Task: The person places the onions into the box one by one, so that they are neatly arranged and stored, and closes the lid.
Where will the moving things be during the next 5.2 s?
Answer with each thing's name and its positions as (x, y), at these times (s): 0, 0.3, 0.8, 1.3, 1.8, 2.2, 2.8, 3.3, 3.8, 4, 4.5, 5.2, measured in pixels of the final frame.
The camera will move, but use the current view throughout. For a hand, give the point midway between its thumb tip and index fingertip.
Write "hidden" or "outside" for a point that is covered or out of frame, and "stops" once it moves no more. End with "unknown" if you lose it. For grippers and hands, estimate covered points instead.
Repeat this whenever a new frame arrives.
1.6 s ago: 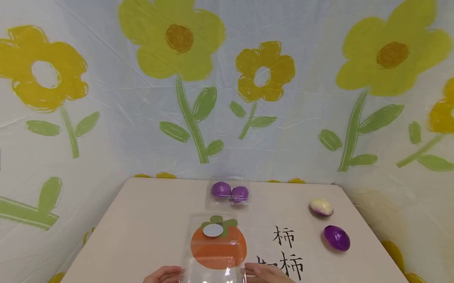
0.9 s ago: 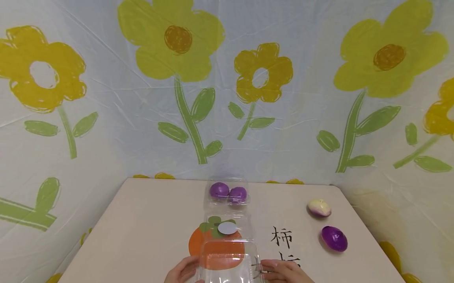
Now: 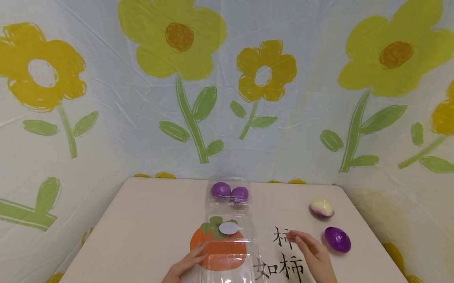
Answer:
purple onion: (338, 240) (338, 240) (338, 240) (337, 239) (338, 240) (338, 240) (326, 232) (308, 224) (285, 225) (273, 227) (243, 242) (220, 262)
right hand: (296, 236) (336, 225) (354, 229) (348, 235) (341, 237) (342, 239) (329, 232) (311, 224) (286, 223) (273, 226) (241, 241) (217, 264)

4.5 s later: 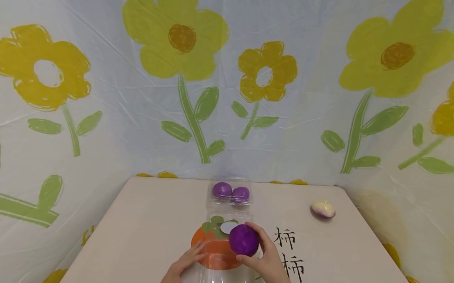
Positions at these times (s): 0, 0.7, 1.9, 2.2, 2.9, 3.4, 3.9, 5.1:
purple onion: (243, 241) (221, 261) stops
right hand: (242, 240) (217, 262) (216, 264) (216, 265) (227, 251) (261, 221) (304, 196) (326, 205)

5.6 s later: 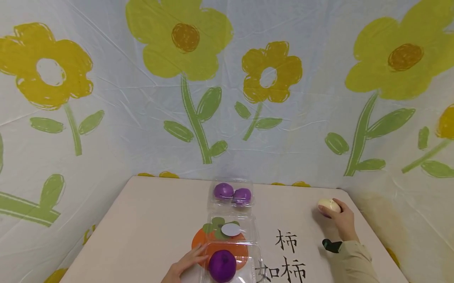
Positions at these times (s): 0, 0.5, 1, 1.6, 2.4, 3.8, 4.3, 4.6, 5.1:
white onion with purple tinge: (329, 208) (332, 201) (326, 200) (304, 213) (263, 257) (246, 276) stops
right hand: (330, 204) (333, 197) (326, 196) (301, 208) (258, 252) (240, 270) (260, 240) (264, 235) (263, 230)

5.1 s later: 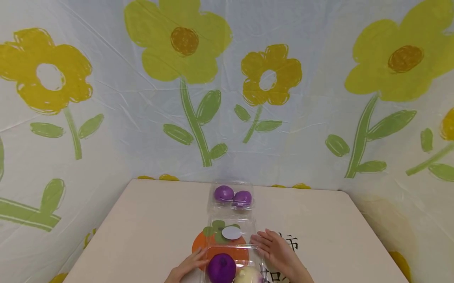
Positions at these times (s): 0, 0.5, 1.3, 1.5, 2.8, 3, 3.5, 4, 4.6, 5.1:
clear plastic clamshell box with label: (232, 256) (232, 255) (232, 256) (232, 256) (232, 250) (233, 245) (232, 239) (232, 246) (232, 257) (231, 257)
purple onion: (222, 269) (222, 269) (222, 269) (222, 269) (222, 265) (221, 261) (221, 254) stops
white onion with purple tinge: (249, 277) (249, 277) (249, 277) (249, 277) (247, 273) (247, 271) (246, 265) stops
left hand: (199, 274) (199, 274) (199, 277) (198, 275) (202, 274) (205, 270) (206, 264) (206, 264) (204, 263) (195, 257)
right hand: (264, 233) (264, 231) (262, 234) (260, 237) (260, 223) (261, 214) (262, 197) (265, 218) (265, 250) (262, 254)

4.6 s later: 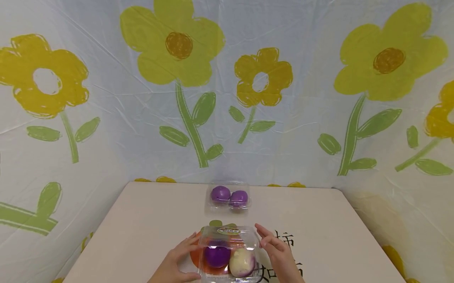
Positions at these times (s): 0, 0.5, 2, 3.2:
left hand: (201, 261) (192, 256) (200, 274) unknown
right hand: (261, 247) (258, 251) (257, 276) unknown

